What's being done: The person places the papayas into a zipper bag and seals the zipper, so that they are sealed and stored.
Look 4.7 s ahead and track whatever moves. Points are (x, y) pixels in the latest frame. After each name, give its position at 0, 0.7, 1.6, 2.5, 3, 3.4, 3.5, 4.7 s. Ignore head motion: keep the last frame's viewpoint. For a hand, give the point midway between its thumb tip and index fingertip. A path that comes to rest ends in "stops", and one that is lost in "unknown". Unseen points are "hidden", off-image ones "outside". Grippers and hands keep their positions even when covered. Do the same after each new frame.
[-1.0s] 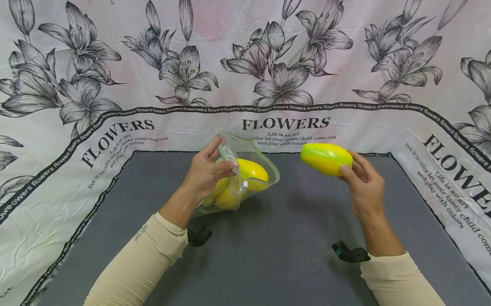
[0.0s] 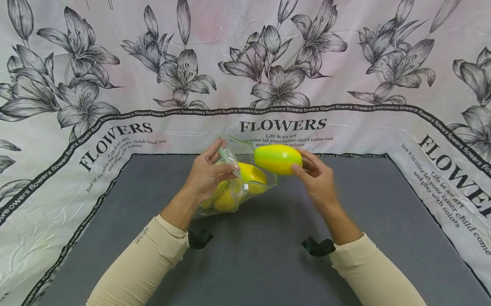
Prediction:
yellow-green papaya: (278, 159) (258, 159) (248, 163) (239, 164) (244, 166) (250, 167) (252, 169) (249, 172)
clear zipper bag with green print: (235, 182) (233, 182) (231, 184) (224, 188) (225, 189) (225, 190) stops
left hand: (232, 151) (233, 151) (237, 152) (237, 154) (244, 156) (252, 159) (256, 161) (275, 180)
right hand: (298, 157) (276, 157) (263, 158) (248, 161) (269, 154) (282, 157) (285, 159) (277, 178)

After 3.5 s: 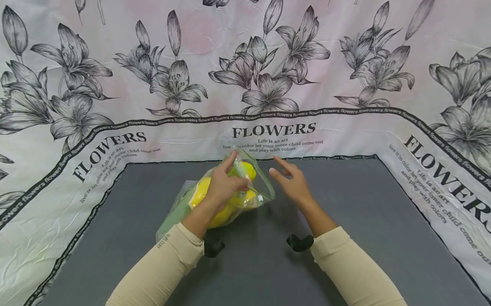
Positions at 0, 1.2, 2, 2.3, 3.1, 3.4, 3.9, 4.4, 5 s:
left hand: (247, 165) (266, 183) (267, 186) (274, 192) (274, 201) (269, 200) (256, 211) (261, 214) (262, 214)
right hand: (276, 163) (269, 181) (270, 182) (278, 184) (279, 174) (282, 175) (285, 179) (287, 188) (270, 217)

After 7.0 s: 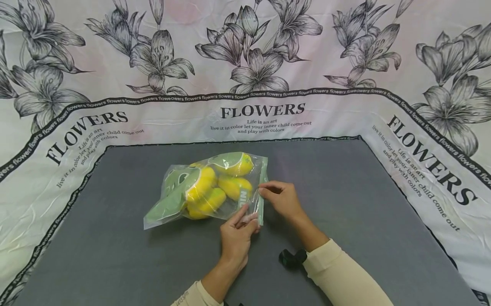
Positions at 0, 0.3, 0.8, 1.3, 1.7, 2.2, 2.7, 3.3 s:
left hand: (256, 211) (258, 212) (259, 213) (261, 216) (263, 219) (263, 219) (262, 220) (256, 214)
right hand: (263, 188) (264, 182) (264, 176) (264, 169) (266, 165) (266, 160) (267, 152) (264, 148)

